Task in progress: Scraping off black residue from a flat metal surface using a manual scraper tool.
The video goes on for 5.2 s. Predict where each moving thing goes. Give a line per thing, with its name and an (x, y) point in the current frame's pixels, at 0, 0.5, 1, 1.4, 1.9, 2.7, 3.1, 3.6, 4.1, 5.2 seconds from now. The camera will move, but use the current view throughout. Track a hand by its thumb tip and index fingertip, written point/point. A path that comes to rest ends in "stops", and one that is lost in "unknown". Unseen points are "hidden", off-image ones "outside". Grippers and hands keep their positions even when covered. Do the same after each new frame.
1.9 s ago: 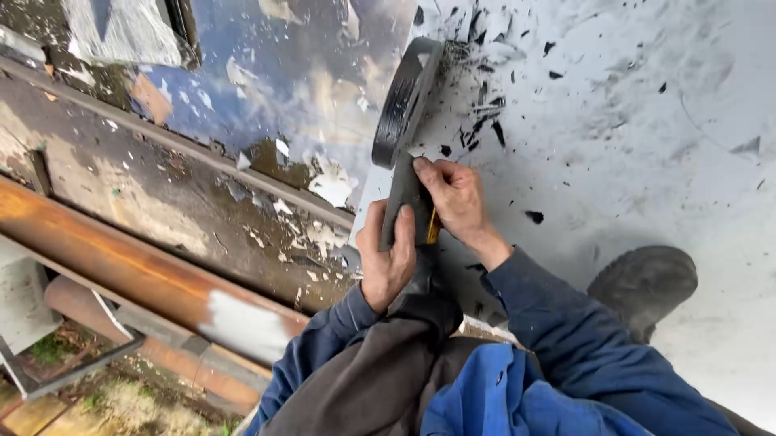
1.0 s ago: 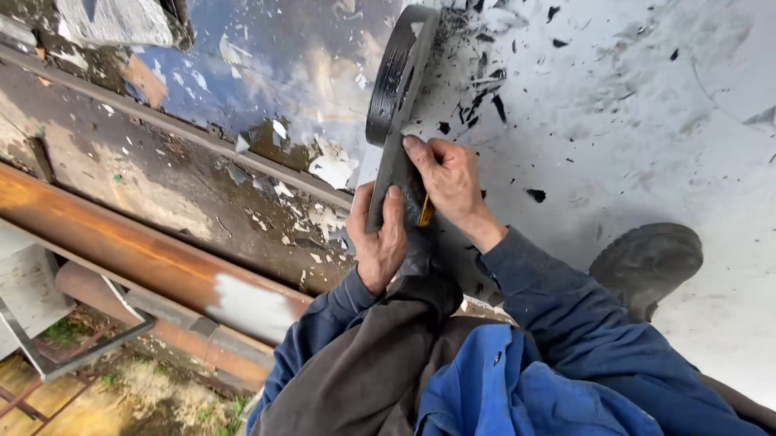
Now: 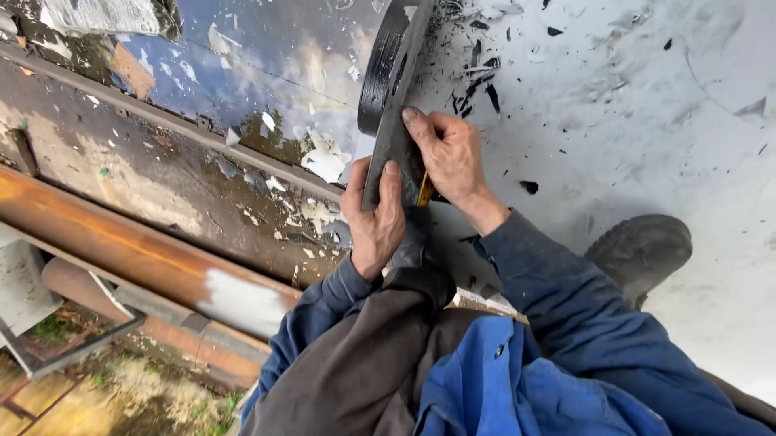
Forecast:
wide metal scraper with yellow handle: (407, 173) (408, 175) (406, 188) (405, 190) (381, 161) (462, 164) (467, 171) (480, 159) (462, 164) (552, 129)
left hand: (392, 162)/(389, 161) (390, 171)/(386, 170) (388, 175)/(386, 174) (377, 185)/(371, 190) (361, 173)/(356, 177) (386, 191)/(416, 190) (421, 211)/(411, 191) (441, 214)/(433, 199) (436, 212)/(430, 196) (434, 219)/(431, 208)
right hand: (413, 110)/(421, 142) (407, 121)/(418, 148) (408, 127)/(419, 150) (406, 131)/(426, 153) (382, 122)/(413, 147) (467, 153)/(461, 122) (463, 157)/(466, 118) (473, 137)/(485, 121) (461, 152)/(481, 120) (527, 142)/(547, 110)

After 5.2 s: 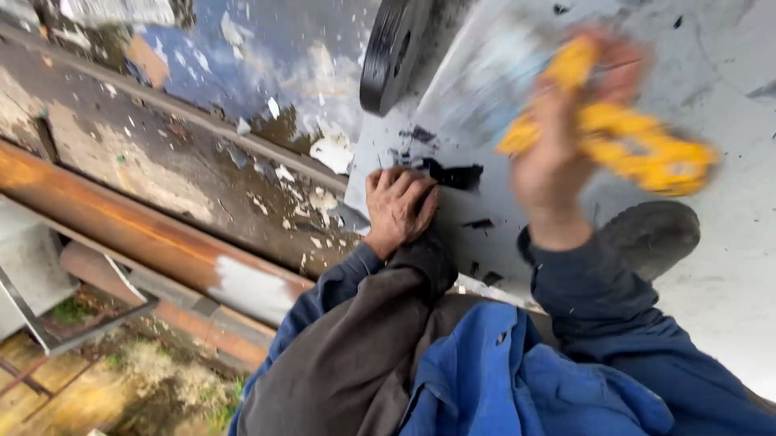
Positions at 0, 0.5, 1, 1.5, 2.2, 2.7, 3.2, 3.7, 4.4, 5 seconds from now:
wide metal scraper with yellow handle: (552, 97) (453, 136) (542, 107) (538, 131) outside (459, 14) (543, 11) (517, 23) (427, 144) (473, 106)
right hand: (526, 111)/(547, 77) (445, 127)/(449, 98) (512, 122)/(520, 88) (501, 114)/(504, 89) outside outside (526, 13)/(530, 9) (490, 20)/outside (446, 127)/(445, 99) (463, 83)/(480, 49)

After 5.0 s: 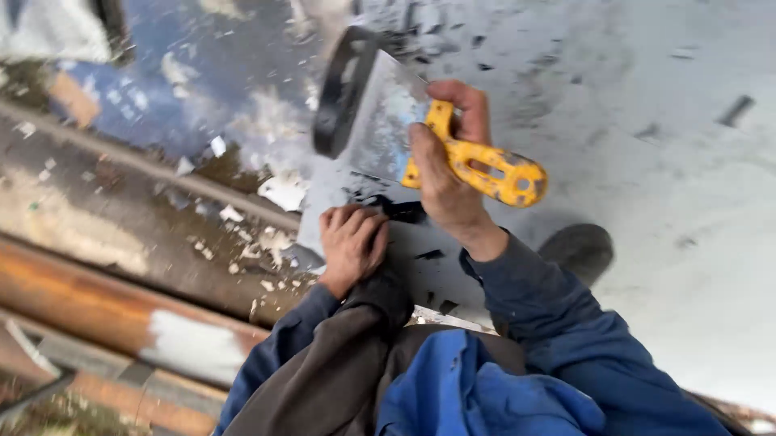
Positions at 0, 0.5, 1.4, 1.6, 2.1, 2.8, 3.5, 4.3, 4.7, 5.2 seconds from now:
wide metal scraper with yellow handle: (430, 143) (436, 140) (374, 210) (371, 211) (371, 214) (374, 229) (370, 215) (381, 222) (378, 217) (376, 196)
left hand: (386, 224)/(384, 216) (333, 190)/(344, 182) (355, 176)/(355, 167) (353, 176)/(354, 165) (353, 170)/(355, 166) (353, 174)/(351, 192) (336, 178)/(340, 197) (366, 169)/(358, 190) (361, 162)/(357, 182) (354, 157)/(353, 155)
right hand: (421, 123)/(433, 94) (419, 132)/(431, 87) (372, 218)/(369, 177) (368, 218)/(365, 179) (369, 214)/(363, 180) (367, 226)/(358, 199) (397, 243)/(358, 205) (386, 180)/(391, 151) (381, 168)/(386, 146) (368, 151)/(386, 123)

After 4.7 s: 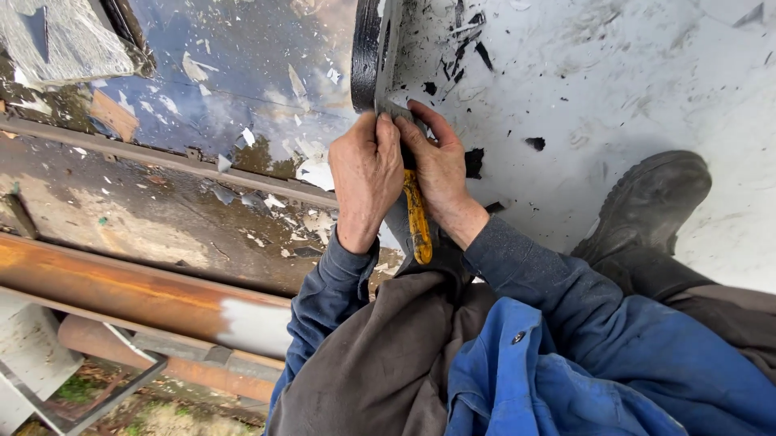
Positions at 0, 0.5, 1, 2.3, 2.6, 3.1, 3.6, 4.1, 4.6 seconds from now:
wide metal scraper with yellow handle: (407, 176) (403, 154) (403, 156) (400, 132) (400, 134) (398, 110) (405, 158) (410, 149) (410, 145)
left hand: (385, 115)/(383, 139) (378, 113)/(375, 114) (383, 142)/(377, 132) (387, 109)/(379, 102) (386, 104)/(383, 103) (381, 91)/(379, 91) (391, 150)/(383, 145) (401, 144)/(391, 132) (402, 146)/(391, 130)
right hand: (406, 124)/(408, 103) (391, 107)/(407, 77) (382, 90)/(369, 106) (383, 69)/(373, 83) (387, 69)/(370, 81) (390, 28)/(388, 52) (383, 83)/(395, 110) (381, 88)/(371, 97) (382, 82)/(376, 87)

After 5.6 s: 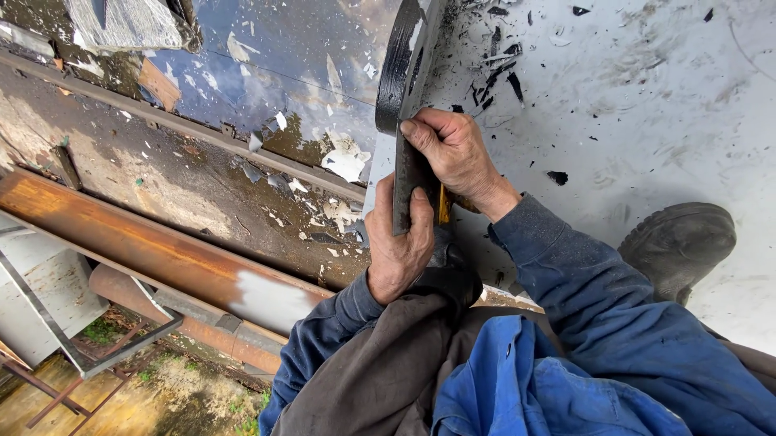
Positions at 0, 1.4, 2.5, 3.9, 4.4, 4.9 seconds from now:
wide metal scraper with yellow handle: (426, 191) (426, 193) (420, 188) (417, 181) (416, 165) (416, 182)
left hand: (421, 191)/(409, 174) (416, 181)/(401, 159) (410, 185)/(398, 168) (405, 180)/(396, 167) (400, 158)/(393, 143) (398, 178)/(390, 168)
right hand: (404, 126)/(400, 136) (415, 106)/(435, 124) (403, 118)/(397, 113) (399, 113)/(406, 130) (407, 81)/(423, 107) (401, 123)/(396, 136)

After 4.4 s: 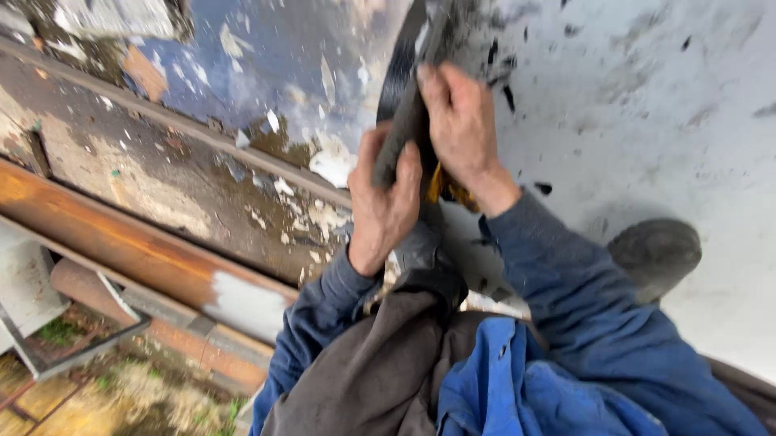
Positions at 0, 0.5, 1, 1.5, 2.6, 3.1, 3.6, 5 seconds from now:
wide metal scraper with yellow handle: (423, 151) (421, 169) (422, 145) (423, 172) (416, 130) (418, 188) (422, 183) (415, 163)
left hand: (409, 142)/(401, 127) (404, 163)/(395, 153) (402, 131)/(392, 119) (407, 166)/(399, 156) (399, 119)/(392, 107) (402, 180)/(392, 166) (408, 175)/(399, 162) (396, 149)/(385, 143)
right hand: (421, 64)/(433, 93) (411, 107)/(403, 121) (418, 72)/(408, 91) (416, 104)/(416, 124) (423, 51)/(405, 67) (417, 119)/(413, 138) (416, 115)/(408, 137) (412, 93)/(410, 110)

